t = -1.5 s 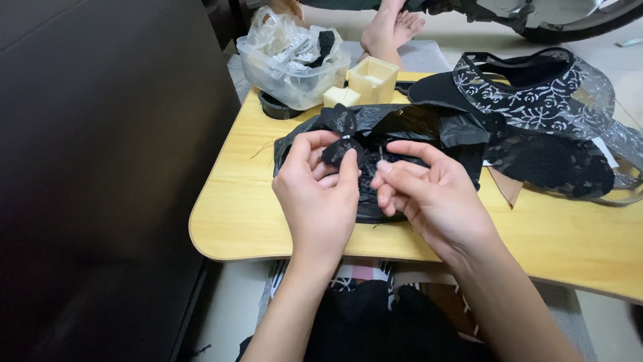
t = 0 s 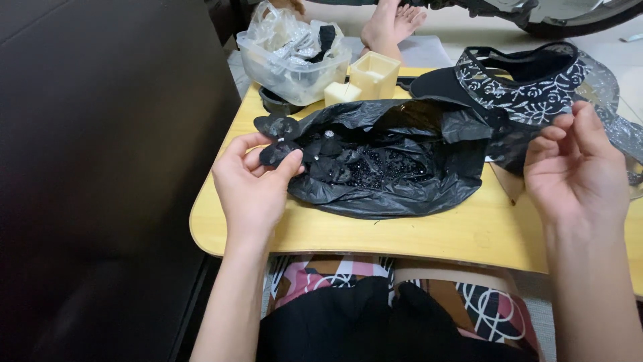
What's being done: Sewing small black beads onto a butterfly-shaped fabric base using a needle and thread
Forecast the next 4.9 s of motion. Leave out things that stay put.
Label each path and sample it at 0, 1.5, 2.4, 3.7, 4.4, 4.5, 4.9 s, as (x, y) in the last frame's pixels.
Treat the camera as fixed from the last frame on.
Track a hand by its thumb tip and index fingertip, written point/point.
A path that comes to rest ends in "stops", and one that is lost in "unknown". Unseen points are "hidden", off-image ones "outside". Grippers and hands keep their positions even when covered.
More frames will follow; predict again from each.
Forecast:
sewing needle with black thread: (574, 105) (502, 109) (549, 110) hidden hidden hidden hidden
left hand: (300, 153)/(276, 141) (414, 162)/(422, 186) (356, 159)/(357, 176) (368, 175)/(372, 182) (366, 166)/(372, 181) stops
right hand: (579, 109)/(580, 105) (506, 105)/(505, 106) (556, 111)/(556, 111) (420, 159)/(392, 163) (375, 183)/(405, 208) (372, 184)/(401, 209) (370, 184)/(398, 208)

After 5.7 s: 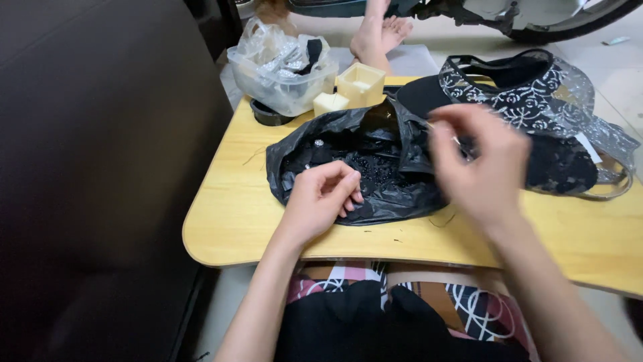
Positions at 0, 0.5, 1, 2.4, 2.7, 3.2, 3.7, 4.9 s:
sewing needle with black thread: (430, 125) (417, 138) (404, 151) (387, 156) (400, 160) (402, 161) (397, 170) (434, 134)
left hand: (358, 175)/(359, 193) (334, 165)/(347, 170) (256, 150)/(255, 162) (370, 159)/(381, 153) (385, 173)/(403, 173) (370, 167)/(380, 170) (349, 175)/(342, 175) (388, 182)/(372, 180)
right hand: (441, 124)/(431, 119) (335, 168)/(330, 163) (421, 144)/(410, 162) (400, 160)/(396, 157) (404, 166)/(401, 144) (412, 159)/(411, 161) (405, 165)/(410, 174) (431, 149)/(431, 151)

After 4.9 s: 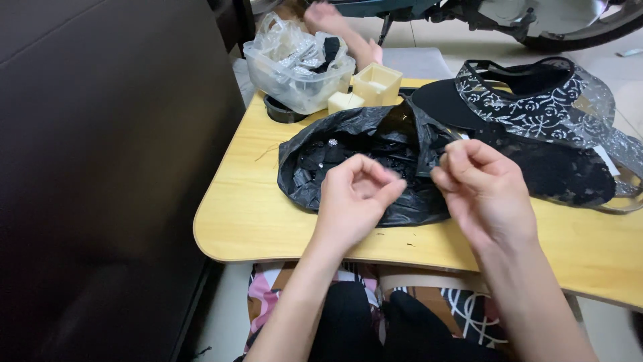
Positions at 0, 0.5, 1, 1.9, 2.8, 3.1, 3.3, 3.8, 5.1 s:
sewing needle with black thread: (453, 139) (383, 136) (368, 146) hidden (409, 147) (401, 149) (398, 151) (478, 138) (358, 161)
left hand: (404, 184)/(388, 181) (370, 155)/(363, 143) (377, 154)/(374, 144) (410, 163)/(420, 169) (411, 153)/(408, 146) (400, 158)/(401, 153) (396, 159)/(401, 156) (356, 164)/(351, 173) (358, 167)/(356, 172)
right hand: (449, 153)/(449, 156) (386, 136)/(388, 136) (370, 150)/(370, 148) (399, 176)/(394, 149) (408, 158)/(401, 155) (402, 149)/(409, 143) (399, 153)/(408, 144) (488, 127)/(480, 134) (363, 165)/(364, 157)

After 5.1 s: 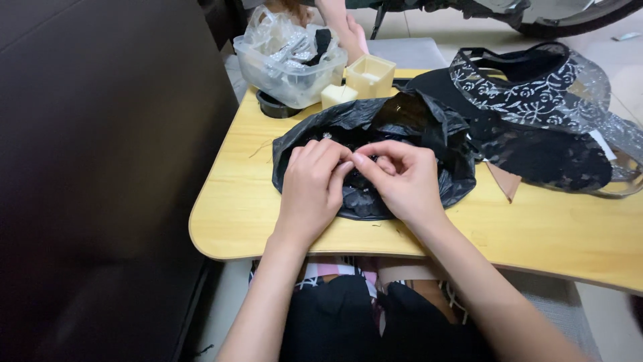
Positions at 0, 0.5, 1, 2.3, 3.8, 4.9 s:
sewing needle with black thread: (353, 155) (350, 164) (351, 162) (355, 157) (313, 161) (254, 165)
left hand: (353, 161)/(351, 166) (352, 161)/(352, 170) (351, 160)/(349, 167) (354, 162)/(359, 163) (308, 150)/(312, 151) (228, 151)/(252, 155)
right hand: (358, 159)/(359, 151) (352, 167)/(355, 162) (354, 166)/(354, 166) (358, 159)/(358, 162) (383, 138)/(364, 137) (342, 160)/(344, 159)

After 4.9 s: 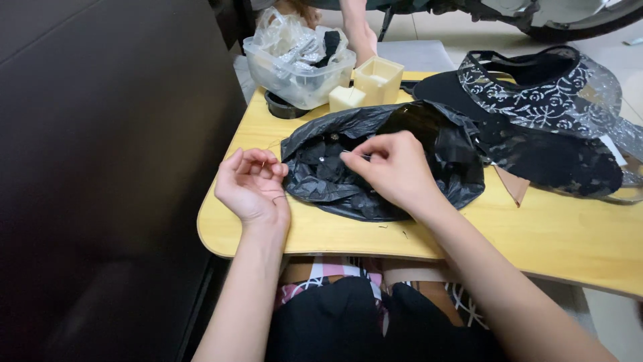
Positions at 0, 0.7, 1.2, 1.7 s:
black lace butterfly piece: (368, 199) (368, 199) (367, 195) (364, 153)
black lace butterfly piece: (328, 163) (486, 159) (506, 149) (510, 156)
left hand: (236, 151)/(260, 155) (347, 167)/(349, 173) (385, 202)/(383, 185) (368, 150)/(366, 143)
right hand: (349, 161)/(351, 160) (530, 142)/(514, 149) (525, 154)/(526, 170) (503, 142)/(497, 134)

